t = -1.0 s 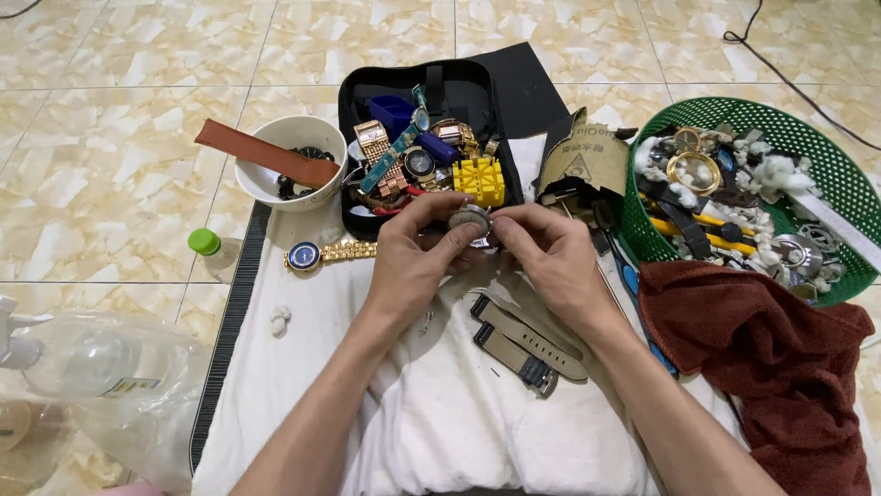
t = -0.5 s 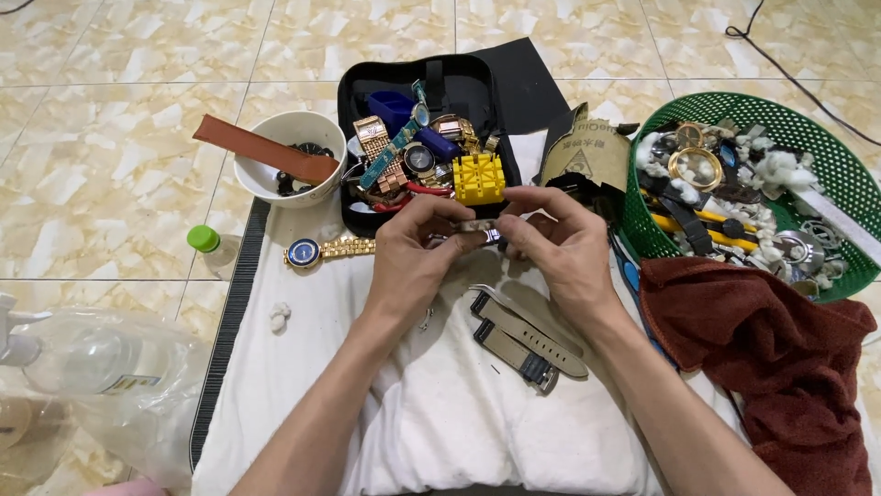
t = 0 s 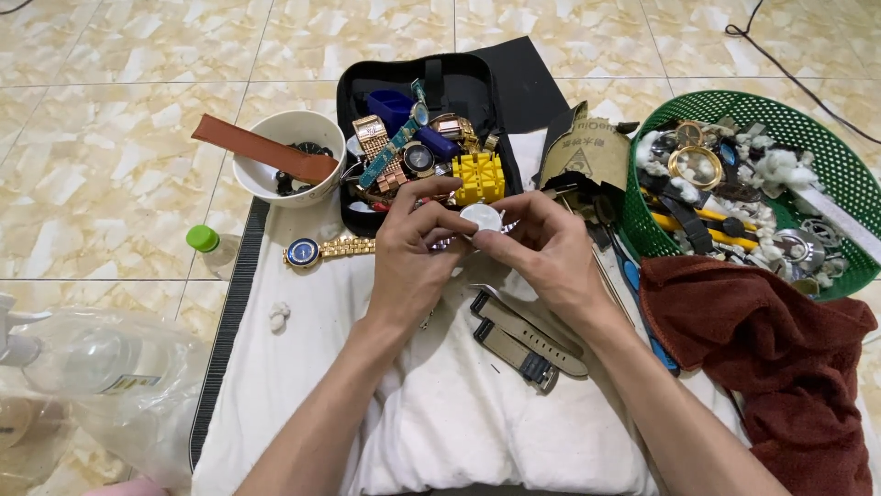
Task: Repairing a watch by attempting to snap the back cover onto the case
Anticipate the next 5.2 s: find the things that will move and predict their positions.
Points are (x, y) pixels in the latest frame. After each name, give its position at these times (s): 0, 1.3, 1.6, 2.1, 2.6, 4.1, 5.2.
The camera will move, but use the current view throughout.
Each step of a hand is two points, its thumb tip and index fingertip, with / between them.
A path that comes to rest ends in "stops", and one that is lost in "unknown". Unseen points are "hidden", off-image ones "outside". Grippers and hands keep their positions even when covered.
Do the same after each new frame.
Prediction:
round watch case with white dial: (480, 220) (480, 216) (464, 205) (472, 225) (460, 207) (493, 245) (493, 231)
black and tan strap half with buckle: (515, 355) (515, 355) (515, 355) (513, 354) (488, 286) (466, 254) (456, 241)
left hand: (477, 237)/(477, 226) (491, 227)/(468, 214) (476, 214)/(467, 182) (474, 221)/(473, 201) (450, 197)/(455, 196) (475, 192)/(461, 188) (511, 235)/(497, 219)
right hand: (481, 244)/(494, 210) (525, 192)/(499, 213) (498, 244)/(504, 227) (502, 331)/(469, 329) (502, 277)/(488, 259) (499, 242)/(492, 215) (499, 243)/(499, 207)

